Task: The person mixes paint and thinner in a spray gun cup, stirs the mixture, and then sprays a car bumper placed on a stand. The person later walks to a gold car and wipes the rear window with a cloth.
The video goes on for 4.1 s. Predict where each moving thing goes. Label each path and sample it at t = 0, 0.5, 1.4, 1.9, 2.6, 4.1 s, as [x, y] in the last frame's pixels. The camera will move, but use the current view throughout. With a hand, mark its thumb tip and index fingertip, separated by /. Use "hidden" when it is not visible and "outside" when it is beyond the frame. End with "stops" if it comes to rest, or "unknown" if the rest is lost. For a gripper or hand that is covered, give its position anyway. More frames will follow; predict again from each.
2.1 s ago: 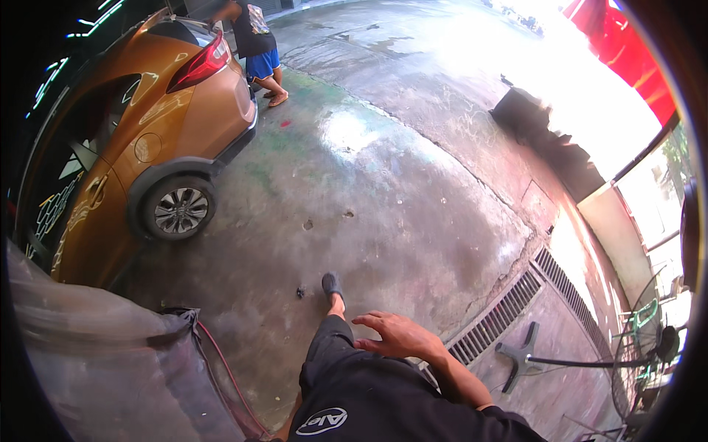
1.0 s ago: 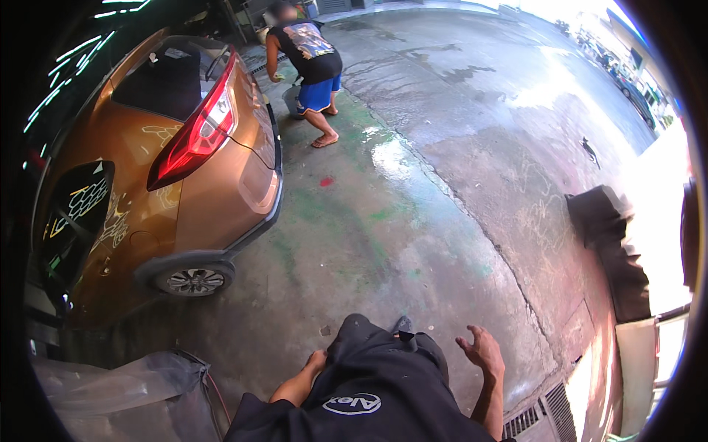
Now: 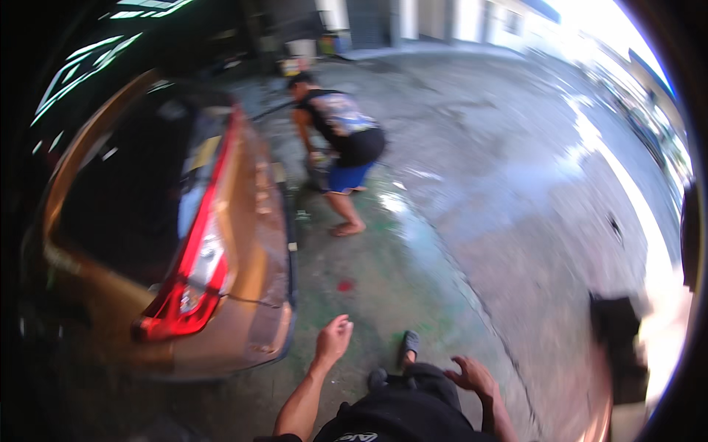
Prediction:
small white wiping pad: [108, 155] [108, 155] [100, 151] [82, 114] hidden hidden
left hand: [349, 324]/[344, 317] [186, 188]/[171, 183] [109, 157]/[103, 162] [86, 122]/[81, 122] [83, 128]/[80, 126] [80, 129]/[79, 125]
right hand: [443, 374]/[452, 359] [422, 271]/[424, 258] [354, 275]/[361, 262] [344, 270]/[352, 258] [364, 275]/[373, 266] [211, 93]/[217, 88]

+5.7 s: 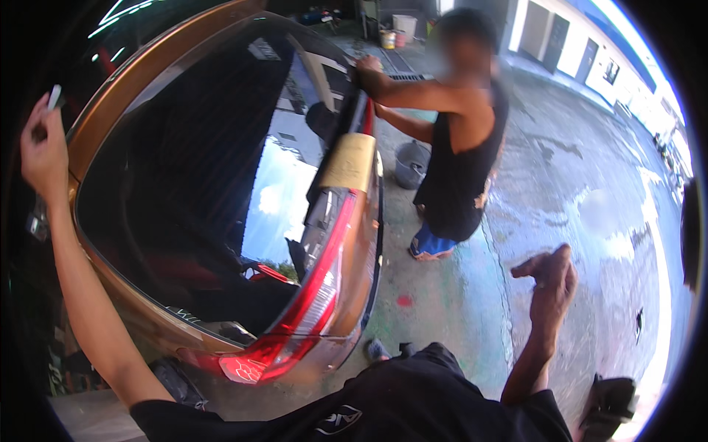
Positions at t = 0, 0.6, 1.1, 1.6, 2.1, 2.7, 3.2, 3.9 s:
small white wiping pad: [54, 97] [363, 395] [263, 437] [167, 408] [116, 370] [91, 315] [77, 312] [77, 351]
left hand: [55, 124]/[52, 115] [359, 400]/[354, 400] outside/[261, 437] [167, 413]/[160, 409] [116, 368]/[116, 369] [90, 330]/[92, 330] [108, 351]/[111, 354] [97, 383]/[100, 387]
right hand: [568, 249]/[531, 265] [433, 358]/[429, 333] [263, 421]/[260, 418] [160, 398]/[171, 404] [113, 366]/[116, 368] [88, 309]/[91, 313] [75, 311]/[78, 313] [76, 352]/[79, 353]

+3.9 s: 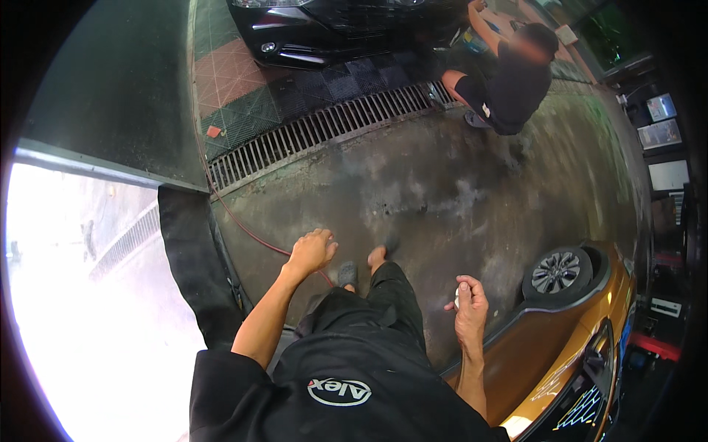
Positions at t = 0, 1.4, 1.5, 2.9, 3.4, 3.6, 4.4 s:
small white wiping pad: [458, 296] hidden hidden [380, 169] [380, 166] stops
left hand: [336, 246]/[330, 237] [344, 104]/[334, 96] [348, 103]/[336, 95] [363, 68]/[359, 53] [341, 57]/[332, 54] [331, 52]/[328, 53] [307, 57]/[319, 60]
right hand: [466, 281]/[456, 280] [390, 159]/[387, 173] [389, 159]/[385, 173] [378, 174]/[381, 166] [382, 171]/[381, 164] stops

